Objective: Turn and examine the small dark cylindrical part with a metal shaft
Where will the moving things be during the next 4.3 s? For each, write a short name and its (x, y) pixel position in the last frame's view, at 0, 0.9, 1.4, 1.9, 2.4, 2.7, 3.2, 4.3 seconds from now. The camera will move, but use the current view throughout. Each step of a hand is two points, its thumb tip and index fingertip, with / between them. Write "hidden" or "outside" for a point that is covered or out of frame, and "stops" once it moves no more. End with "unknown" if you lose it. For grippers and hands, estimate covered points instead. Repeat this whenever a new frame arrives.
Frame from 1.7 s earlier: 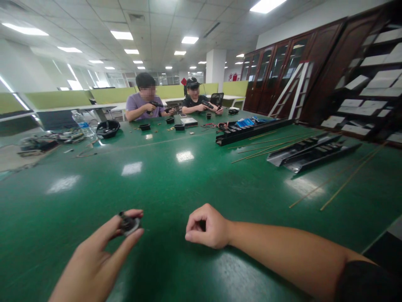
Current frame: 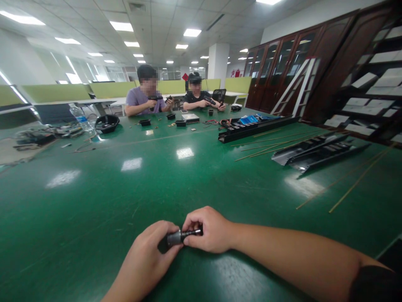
left hand: (177, 242)/(178, 236) (177, 243)/(176, 234) (178, 243)/(177, 236) (177, 244)/(177, 235) (176, 245)/(177, 237) (177, 245)/(177, 236) (177, 244)/(177, 235) (169, 241)/(169, 231)

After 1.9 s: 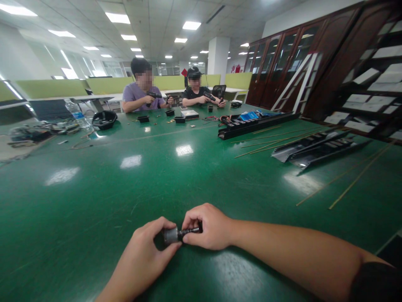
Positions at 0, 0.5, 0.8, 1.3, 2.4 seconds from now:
small dark cylindrical part with metal shaft: (177, 235) (177, 236) (177, 235) (176, 235) (169, 232)
left hand: (176, 241)/(176, 232) (175, 242)/(176, 234) (176, 242)/(176, 233) (176, 241)/(176, 232) (168, 238)/(168, 228)

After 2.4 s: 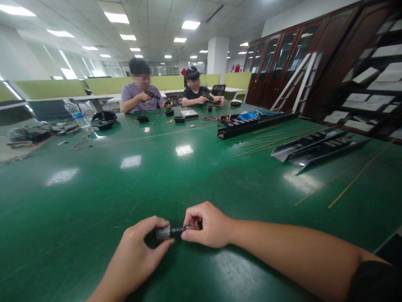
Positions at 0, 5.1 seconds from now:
right hand: (182, 239)/(186, 233) (189, 293)/(179, 270)

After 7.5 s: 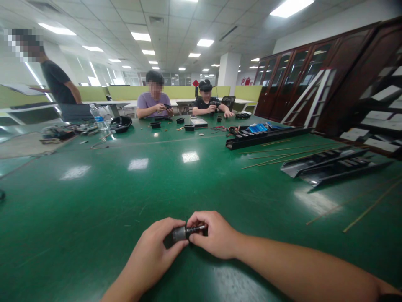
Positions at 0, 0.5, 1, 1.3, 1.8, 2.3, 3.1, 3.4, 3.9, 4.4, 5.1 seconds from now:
small dark cylindrical part with metal shaft: (184, 232) (184, 233) (184, 233) (184, 232) (182, 232) (182, 231) (180, 231) (179, 230) (177, 229) (176, 229) (174, 227)
left hand: (183, 241)/(186, 229) (184, 240)/(187, 228) (183, 241)/(186, 227) (182, 241)/(186, 227) (181, 240)/(185, 226) (181, 240)/(184, 226) (179, 237)/(182, 224) (178, 237)/(181, 225) (177, 237)/(180, 224) (175, 236)/(178, 223) (173, 235)/(175, 221)
right hand: (192, 239)/(188, 233) (192, 240)/(189, 234) (191, 239)/(190, 234) (191, 240)/(191, 235) (190, 238)/(191, 234) (190, 238)/(192, 234) (190, 236)/(192, 233) (191, 236)/(192, 232) (190, 234)/(192, 231) stops

